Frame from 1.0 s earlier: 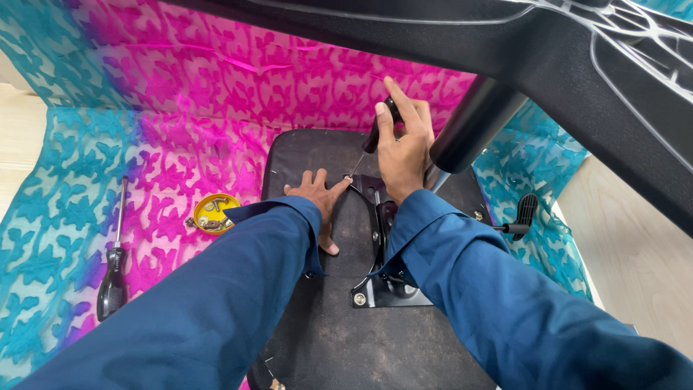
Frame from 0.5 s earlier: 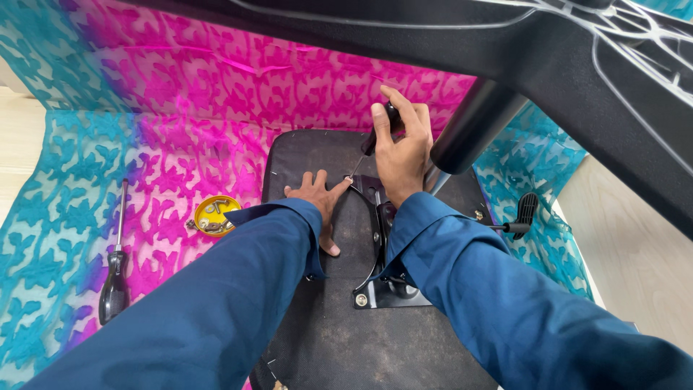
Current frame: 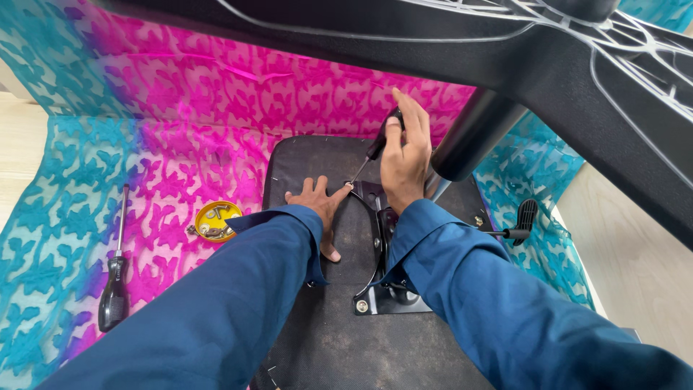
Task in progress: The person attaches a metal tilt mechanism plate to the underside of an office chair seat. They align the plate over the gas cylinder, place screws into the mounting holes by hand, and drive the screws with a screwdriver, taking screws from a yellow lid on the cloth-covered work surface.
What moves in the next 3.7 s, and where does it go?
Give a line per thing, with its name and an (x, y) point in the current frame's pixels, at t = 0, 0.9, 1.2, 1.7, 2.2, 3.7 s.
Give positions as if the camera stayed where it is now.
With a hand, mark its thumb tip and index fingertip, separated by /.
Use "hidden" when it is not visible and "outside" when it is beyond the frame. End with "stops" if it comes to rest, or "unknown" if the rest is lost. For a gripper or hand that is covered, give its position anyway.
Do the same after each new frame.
short black-handled screwdriver: (379, 144) (374, 143) (372, 144) (372, 143) (373, 148) (344, 231)
left hand: (335, 263)/(349, 187) (335, 262)/(349, 187) (334, 263)/(349, 186) (335, 261)/(349, 186) (335, 263)/(347, 184) (308, 269)/(307, 219)
right hand: (391, 110)/(394, 84) (382, 120)/(393, 86) (368, 124)/(378, 96) (371, 122)/(381, 92) (369, 130)/(379, 104) (337, 274)/(338, 247)

